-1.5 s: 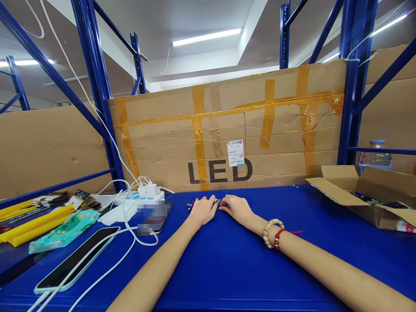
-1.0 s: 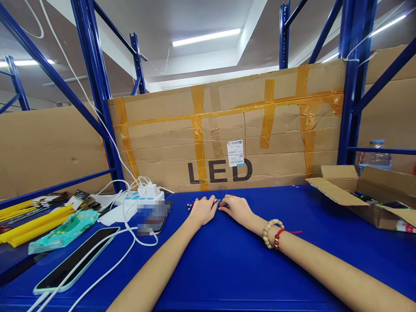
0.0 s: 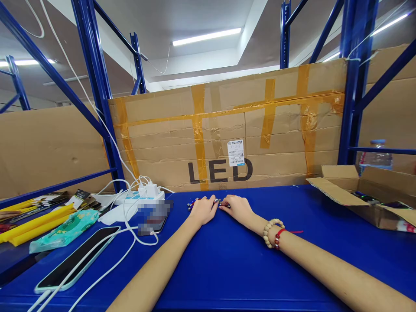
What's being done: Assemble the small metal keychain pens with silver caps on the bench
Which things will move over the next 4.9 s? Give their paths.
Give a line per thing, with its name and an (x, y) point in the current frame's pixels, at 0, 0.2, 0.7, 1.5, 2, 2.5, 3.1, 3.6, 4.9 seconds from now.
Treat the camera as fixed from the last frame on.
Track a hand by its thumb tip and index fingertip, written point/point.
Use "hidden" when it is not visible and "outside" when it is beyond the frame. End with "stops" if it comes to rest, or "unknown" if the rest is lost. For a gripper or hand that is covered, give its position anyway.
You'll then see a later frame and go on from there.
right hand: (221, 206)/(224, 207) (220, 206)/(224, 208) (221, 206)/(224, 208) (221, 207)/(224, 209) (221, 207)/(223, 208) (222, 206)/(223, 209) (222, 207)/(221, 206) (223, 206)/(222, 209) (221, 196)/(220, 198)

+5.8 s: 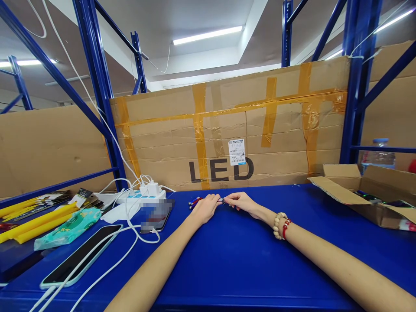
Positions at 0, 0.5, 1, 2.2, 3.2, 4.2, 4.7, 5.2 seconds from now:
right hand: (223, 199)/(223, 204) (225, 206)/(229, 213) (226, 202)/(227, 212) (225, 203)/(224, 201) (226, 199)/(225, 202) (224, 201)/(226, 206) (225, 201)/(228, 206) (223, 203)/(227, 209)

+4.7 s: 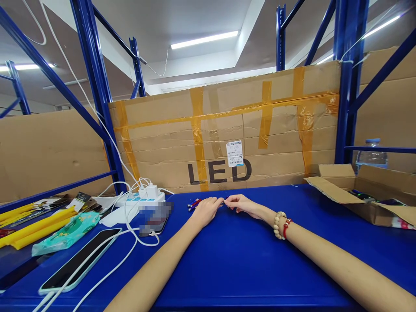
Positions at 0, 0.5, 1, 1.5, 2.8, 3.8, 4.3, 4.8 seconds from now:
small blue metal pen barrel: (222, 202) (222, 204) (221, 203) (219, 199) (238, 209) (234, 207) stops
left hand: (221, 205)/(223, 203) (221, 206)/(224, 205) (220, 204)/(225, 203) (219, 201)/(222, 199) (240, 211)/(242, 212) (236, 209)/(237, 210) (237, 209)/(240, 208) (238, 208)/(240, 207)
right hand: (224, 202)/(226, 207) (222, 204)/(225, 211) (222, 203)/(227, 211) (219, 197)/(224, 201) (238, 203)/(239, 207) (237, 205)/(236, 206) (238, 204)/(237, 207) (239, 200)/(241, 209)

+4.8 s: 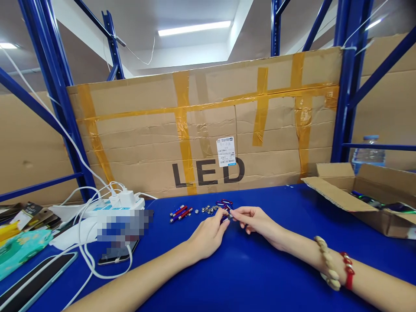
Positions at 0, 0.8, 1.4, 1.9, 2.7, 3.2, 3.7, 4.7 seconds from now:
small blue metal pen barrel: (226, 217) (225, 219) (225, 217) (225, 217) (221, 215) (223, 216) (228, 226) (225, 221)
small silver pen cap: (231, 217) (228, 218) (229, 217) (229, 217) (232, 208) (228, 215) (233, 227) (230, 221)
left hand: (228, 221)/(231, 219) (228, 221)/(230, 219) (227, 221)/(231, 219) (228, 221)/(230, 218) (225, 217)/(227, 215) (227, 218)/(229, 216) (231, 228)/(238, 228) (228, 224)/(234, 219)
right hand: (229, 212)/(232, 221) (228, 217)/(227, 219) (227, 215)/(229, 221) (227, 214)/(229, 222) (231, 207)/(229, 209) (229, 214)/(228, 216) (231, 226)/(236, 230) (228, 221)/(232, 228)

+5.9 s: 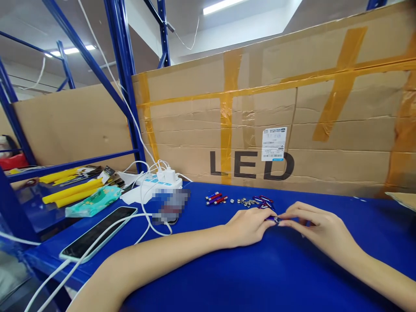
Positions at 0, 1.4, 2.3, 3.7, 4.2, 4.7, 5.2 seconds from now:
left hand: (275, 223)/(280, 220) (273, 222)/(275, 218) (277, 227)/(281, 226) (277, 227)/(281, 226) (275, 226)/(282, 228) (275, 224)/(282, 236) (272, 219)/(280, 226)
right hand: (282, 222)/(280, 221) (279, 220)/(276, 220) (282, 223)/(285, 226) (276, 223)/(283, 233) (283, 225)/(287, 238) (280, 220)/(287, 240) (278, 212)/(281, 233)

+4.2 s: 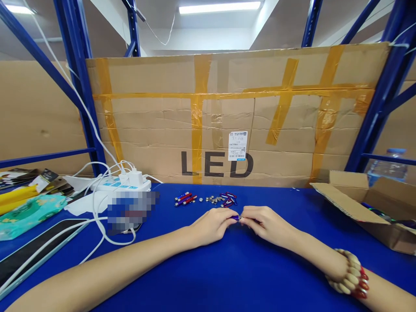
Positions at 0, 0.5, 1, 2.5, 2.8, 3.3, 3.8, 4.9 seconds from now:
small blue metal pen barrel: (235, 218) (235, 217) (233, 211) (218, 204) (215, 203) (202, 197) (217, 206) (216, 207)
small silver pen cap: (240, 218) hidden hidden (233, 214) (232, 214) (233, 215) (233, 217) hidden
left hand: (234, 220)/(240, 220) (234, 218)/(240, 228) (232, 213)/(239, 219) (219, 208)/(219, 205) (213, 209)/(217, 205) (209, 198)/(208, 196) (218, 212)/(221, 209) (238, 218)/(226, 209)
right hand: (240, 218)/(244, 229) (237, 214)/(243, 230) (236, 207)/(239, 225) (237, 217)/(232, 218) (237, 218)/(232, 219) (239, 218)/(234, 219) (239, 219)/(233, 220) (230, 225)/(232, 224)

